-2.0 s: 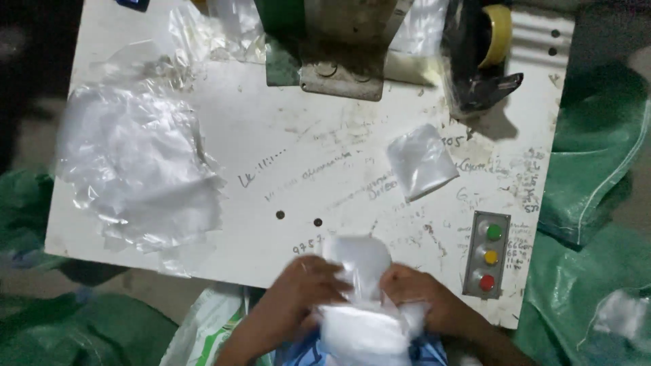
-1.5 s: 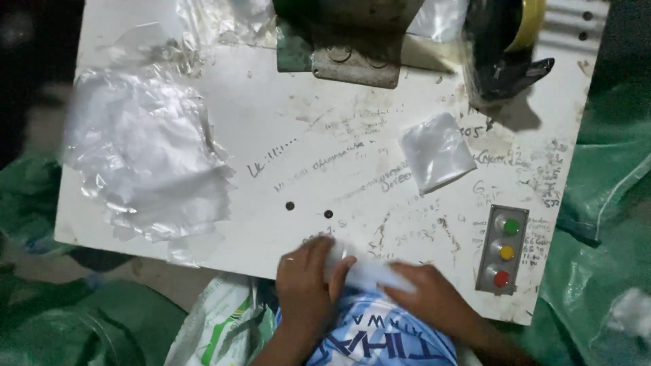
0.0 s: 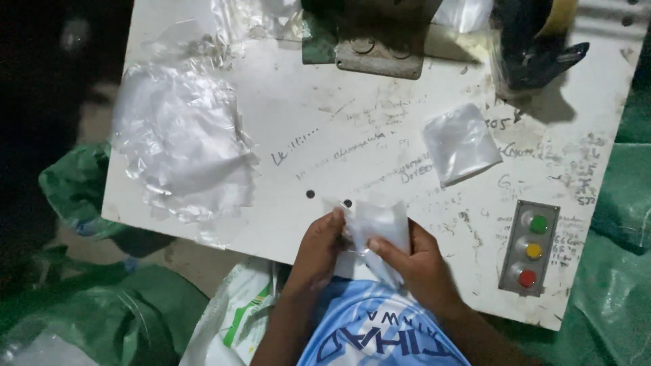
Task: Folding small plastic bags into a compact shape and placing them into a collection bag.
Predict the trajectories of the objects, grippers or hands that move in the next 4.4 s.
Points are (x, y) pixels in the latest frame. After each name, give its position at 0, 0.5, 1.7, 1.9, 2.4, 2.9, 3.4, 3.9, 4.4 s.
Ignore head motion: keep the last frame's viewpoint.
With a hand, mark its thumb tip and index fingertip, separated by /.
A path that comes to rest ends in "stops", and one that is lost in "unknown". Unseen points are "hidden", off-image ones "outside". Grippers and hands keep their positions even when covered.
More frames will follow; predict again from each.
folded stack of small plastic bags: (380, 236) (379, 250) (376, 216) (367, 215) (388, 237) (395, 251) (384, 217) (377, 208) (390, 194)
clear plastic wrapper bag: (356, 226) (360, 220) (373, 202) (372, 197) (389, 232) (395, 249) (384, 217) (377, 208) (390, 194)
left hand: (342, 213)/(346, 230) (377, 223)/(372, 227) (369, 204)/(360, 192) (365, 200)/(361, 176) (386, 237)/(382, 222) (383, 226)/(378, 221) (372, 230)/(367, 233) (377, 229)/(375, 230) (405, 224)/(408, 223)
right hand: (372, 240)/(375, 225) (382, 260)/(372, 228) (385, 198)/(381, 188) (368, 242)/(371, 210) (389, 254)/(394, 205) (404, 234)/(408, 233) (536, 108)/(542, 105) (557, 84)/(558, 106) (417, 213)/(429, 237)

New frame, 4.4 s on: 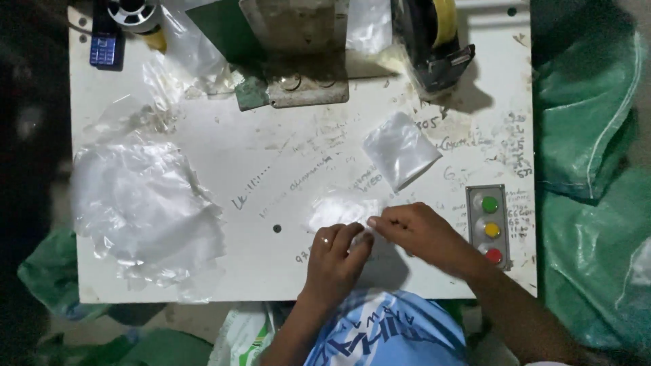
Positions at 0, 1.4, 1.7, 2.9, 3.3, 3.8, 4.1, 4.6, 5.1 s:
folded stack of small plastic bags: (344, 213) outside (523, 121) hidden hidden hidden hidden hidden hidden
square packet of folded plastic bags: (402, 150) outside (523, 119) hidden hidden hidden hidden hidden hidden
stack of small plastic bags: hidden hidden hidden (350, 11) (350, 11) (350, 11) (350, 11) outside outside
stack of small plastic bags: hidden hidden hidden (192, 37) (192, 37) (192, 37) (192, 37) (197, 36) outside
clear plastic wrapper bag: (344, 213) outside (523, 121) hidden hidden hidden hidden hidden hidden
left hand: (364, 238)/(365, 238) (357, 223)/(353, 216) (357, 219)/(353, 214) (354, 222)/(351, 216) (370, 249)/(356, 219) (351, 233)/(338, 209) (317, 209)/(313, 189) (161, 9)/(177, 37) outside/(99, 14)
right hand: (372, 226)/(389, 245) (646, 136)/outside (513, 129)/(506, 126) (498, 160)/(498, 154) (354, 245)/(354, 230) (343, 225)/(337, 227) (345, 206)/(337, 191) outside/(369, 8) outside

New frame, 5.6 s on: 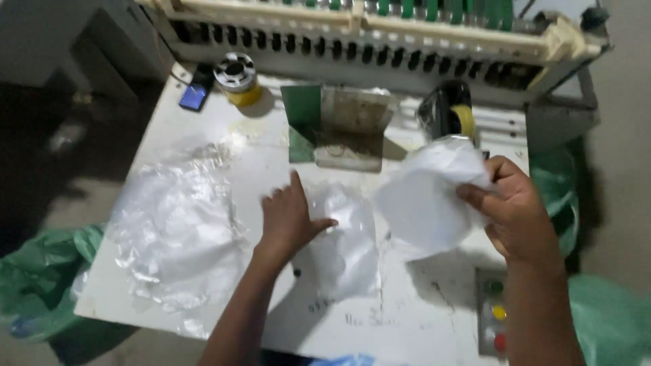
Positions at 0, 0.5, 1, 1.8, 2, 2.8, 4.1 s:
stack of small plastic bags: (432, 198) (366, 343) (373, 301) (390, 309) (395, 310) (387, 312) (419, 326)
clear plastic wrapper bag: hidden hidden hidden hidden hidden (277, 263) (383, 283)
left hand: (336, 219)/(295, 170) outside (338, 325)/(332, 303) (199, 257)/(201, 264) (226, 263)/(207, 262) (237, 276)/(241, 273) (423, 307)/(417, 311)
right hand: (462, 188)/(481, 174) (405, 346)/(396, 325) (388, 325)/(394, 314) (386, 317)/(390, 303) (388, 316)/(390, 307) (378, 318)/(382, 306) (408, 330)/(401, 336)

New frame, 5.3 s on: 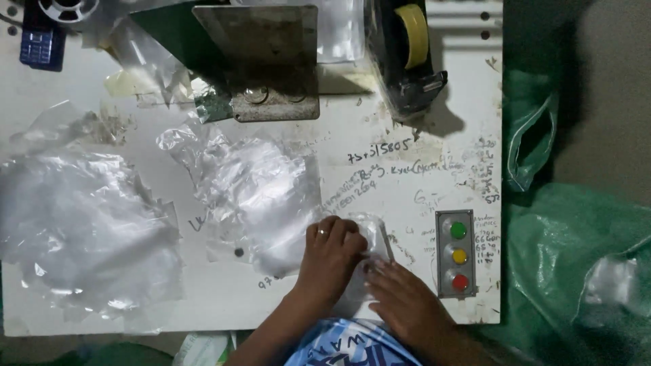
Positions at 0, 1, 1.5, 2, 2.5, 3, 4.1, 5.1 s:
stack of small plastic bags: (364, 266) (370, 291) (360, 231) (364, 230) (396, 263) (420, 188) stops
stack of small plastic bags: (270, 203) (270, 203) (270, 203) (270, 203) (270, 203) (270, 203) (331, 312) (343, 272)
clear plastic wrapper bag: (366, 254) (370, 289) (360, 231) (364, 230) (396, 263) (420, 188) stops
left hand: (359, 252)/(360, 244) (360, 280)/(355, 273) (367, 260)/(361, 263) (376, 259)/(369, 264) (380, 251)/(374, 248) (237, 216)/(215, 204) (305, 309)/(289, 335) (137, 268)/(143, 272)
right hand: (371, 308)/(369, 278) (379, 279)/(380, 265) (430, 51)/(434, 83) (452, 144)/(446, 155) (397, 246)/(408, 223) (354, 250)/(363, 218) (343, 345)/(344, 287) (327, 292)/(340, 256)

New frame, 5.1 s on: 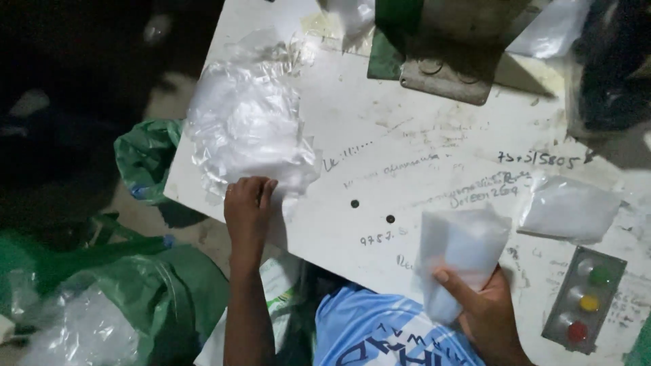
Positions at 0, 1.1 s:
stack of small plastic bags: (460, 254) (425, 247)
left hand: (273, 181)/(273, 187) (319, 224)/(313, 232)
right hand: (441, 264)/(456, 240) (424, 245)/(425, 234)

